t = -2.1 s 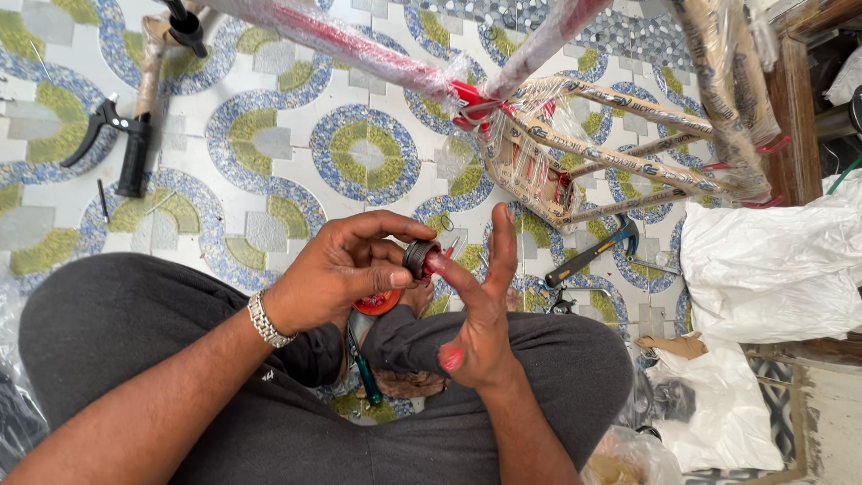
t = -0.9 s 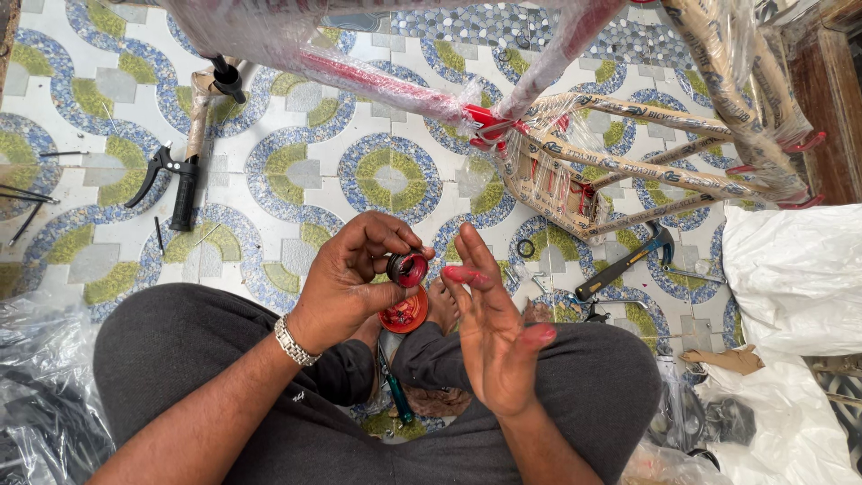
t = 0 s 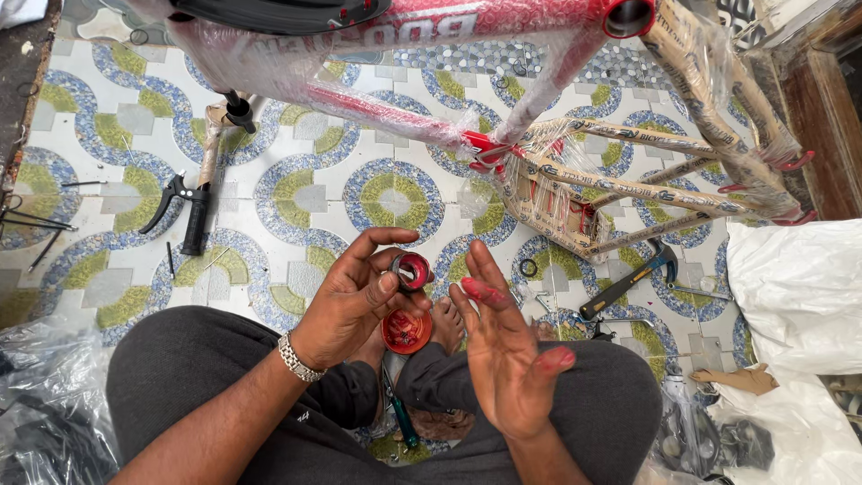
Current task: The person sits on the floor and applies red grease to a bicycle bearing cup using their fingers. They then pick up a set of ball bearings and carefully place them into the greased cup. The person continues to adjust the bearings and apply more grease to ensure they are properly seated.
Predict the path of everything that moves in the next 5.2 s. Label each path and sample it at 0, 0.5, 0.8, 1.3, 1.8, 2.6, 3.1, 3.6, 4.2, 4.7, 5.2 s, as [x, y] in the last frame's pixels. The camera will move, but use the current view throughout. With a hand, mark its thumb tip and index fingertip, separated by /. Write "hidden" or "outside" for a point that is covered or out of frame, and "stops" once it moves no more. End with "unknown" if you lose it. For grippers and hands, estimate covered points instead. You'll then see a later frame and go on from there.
black bearing cup with red grease: [409, 271] [413, 287] [419, 287] [416, 292] [423, 293] [436, 297] [431, 292] [433, 301] [428, 296] [412, 297] [402, 296]
left hand: [390, 277]/[410, 241] [383, 259]/[420, 274] [385, 264]/[420, 278] [385, 266]/[420, 278] [408, 270]/[416, 278] [417, 276]/[451, 285] [422, 296]/[436, 277] [419, 321]/[441, 276] [418, 317]/[433, 277] [405, 316]/[408, 285] [396, 315]/[397, 290]
right hand: [572, 351]/[471, 285] [517, 387]/[450, 281] [519, 377]/[450, 269] [521, 407]/[466, 286] [416, 406]/[425, 299] [474, 379]/[439, 291] [436, 396]/[433, 306] [544, 340]/[446, 318] [522, 367]/[479, 279] [449, 410]/[420, 307] [443, 401]/[405, 305]

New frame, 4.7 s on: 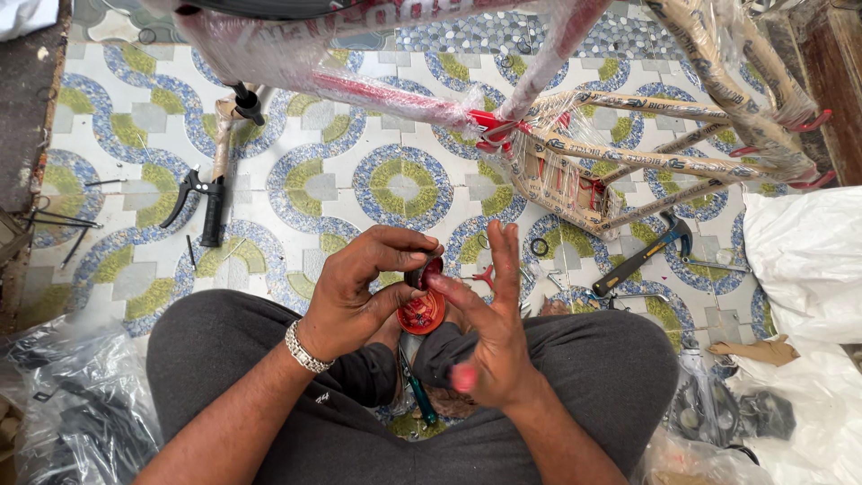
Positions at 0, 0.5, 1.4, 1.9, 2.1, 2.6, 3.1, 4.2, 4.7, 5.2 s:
black bearing cup with red grease: [424, 272] [415, 270] [425, 254] [430, 257] [426, 255] [422, 249] [410, 222] [394, 267] stops
left hand: [419, 291]/[420, 261] [410, 290]/[410, 266] [411, 264]/[433, 234] [411, 255]/[442, 239] [405, 250]/[422, 230] [409, 240]/[418, 234] [398, 219]/[395, 210] [394, 285]/[379, 256] [430, 297]/[415, 293] [452, 298]/[435, 255]
right hand: [465, 377]/[433, 282] [459, 368]/[418, 281] [444, 361]/[441, 264] [469, 371]/[436, 275] [545, 355]/[459, 263] [438, 355]/[464, 260] [492, 343]/[513, 263] [691, 279]/[618, 246] [630, 269]/[553, 242] [697, 300]/[565, 214]

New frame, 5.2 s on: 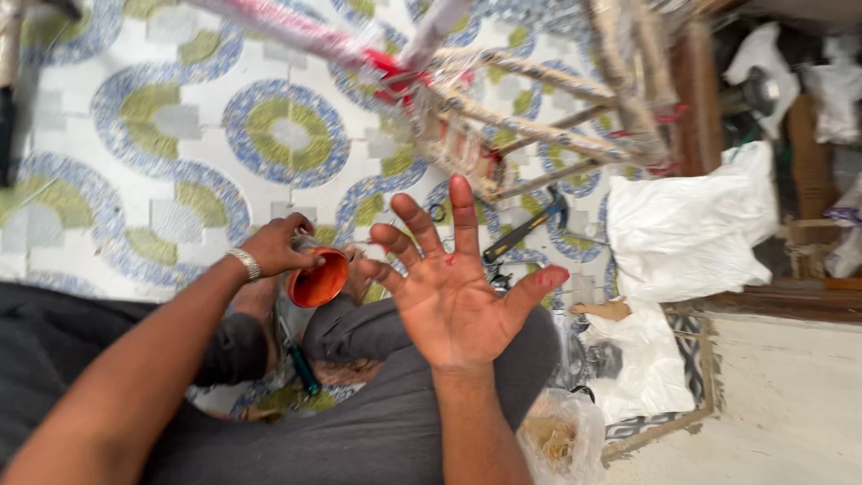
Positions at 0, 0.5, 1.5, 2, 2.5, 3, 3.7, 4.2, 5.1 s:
orange tub of red grease: [317, 275] [142, 264] [117, 265] [143, 243] [222, 242] [237, 193] [216, 213] [164, 194] outside
left hand: [343, 262]/[326, 215] [304, 248]/[239, 114] [267, 212]/[227, 131] [280, 185]/[243, 113] [284, 135]/[281, 148] [275, 75]/[280, 81] [275, 98]/[267, 111] [257, 126]/[236, 72] [147, 243]/outside
right hand: [567, 273]/[458, 182] [605, 388]/[524, 148] [666, 245]/[514, 83] [609, 302]/[424, 138] [404, 403]/[460, 205] [342, 358]/[320, 241] [560, 348]/[498, 125] [617, 285]/[443, 168] outside/[535, 227]

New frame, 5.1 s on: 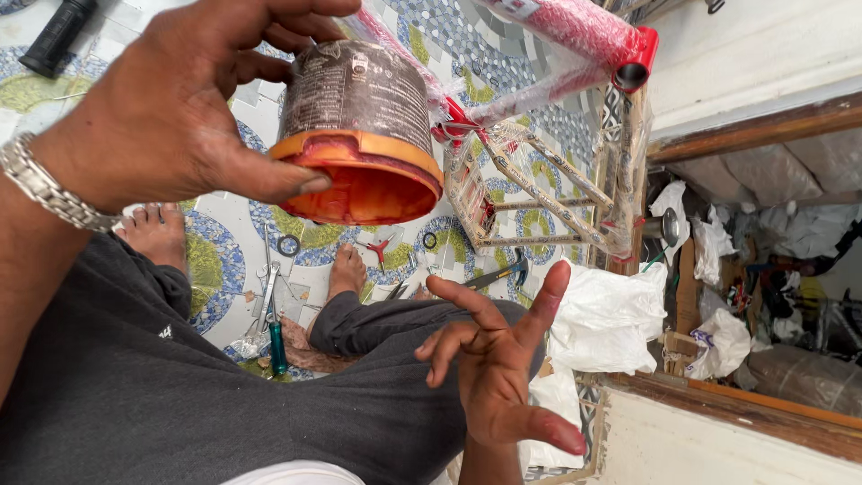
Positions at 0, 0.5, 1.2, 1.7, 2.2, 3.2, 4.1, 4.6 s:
orange tub of red grease: [358, 139] [394, 168] [392, 211] [366, 163] [351, 160] [378, 128] [380, 124] [376, 139]
left hand: [320, 188]/[351, 13] [356, 224]/[392, 59] [396, 173]/[387, 84] [369, 126]/[343, 2] [382, 95]/[338, 19] [382, 132]/outside [379, 113]/outside [376, 102]/outside
right hand: [587, 446]/[563, 269] [582, 359]/[493, 236] [549, 315]/[425, 208] [535, 320]/[468, 240] [414, 240]/[385, 161] [567, 271]/[442, 207] [563, 298]/[458, 217] [400, 346]/[413, 213]

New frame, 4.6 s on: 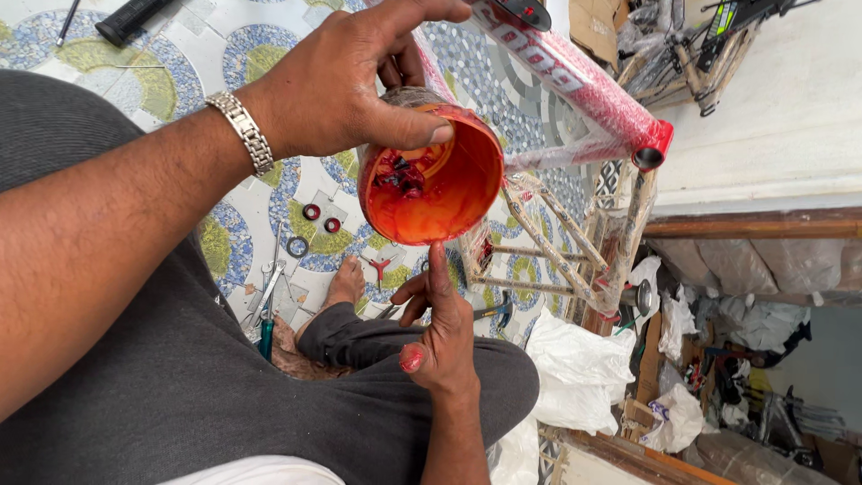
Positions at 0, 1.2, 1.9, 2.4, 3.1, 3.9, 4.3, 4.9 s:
orange tub of red grease: [430, 168] [441, 162] [426, 196] [417, 199] [412, 206] [399, 253] [380, 250] [342, 280]
left hand: [439, 137]/[460, 14] [439, 192]/[490, 51] [438, 223]/[490, 85] [433, 223]/[482, 97] [433, 230]/[478, 105] [434, 243]/[459, 138] [415, 233]/[444, 129] [369, 271]/[403, 185]
right hand: [411, 360]/[438, 240] [448, 261]/[548, 214] [468, 251]/[526, 199] [459, 253]/[516, 200] [456, 254]/[506, 202] [446, 270]/[573, 207] [563, 344]/[555, 224] [522, 429]/[525, 224]

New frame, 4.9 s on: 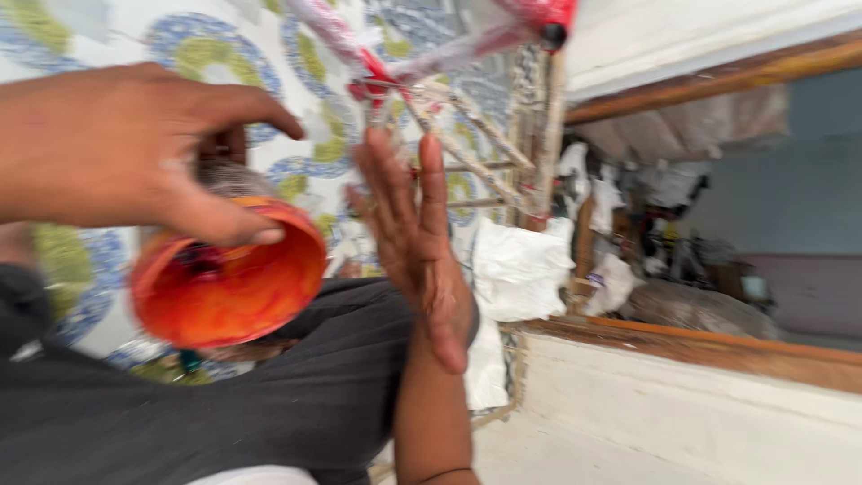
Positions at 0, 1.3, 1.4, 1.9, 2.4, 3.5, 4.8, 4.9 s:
orange tub of red grease: [226, 263] [124, 179] [103, 198] [2, 131] hidden [77, 155] stops
dirty pinkish-brown rag: hidden [362, 274] [362, 274] [362, 274] [373, 288] [434, 294] [340, 257] [326, 249]
left hand: [263, 241]/[278, 123] [151, 157]/[88, 66] [125, 173]/[60, 92] [23, 130]/[20, 123] unknown
right hand: [465, 369]/[430, 143] [486, 207]/[544, 195] [525, 233]/[549, 224] [332, 360]/[340, 348] [309, 304]/[361, 279] [434, 338]/[423, 343] [264, 259]/[270, 244] [255, 247]/[257, 230]

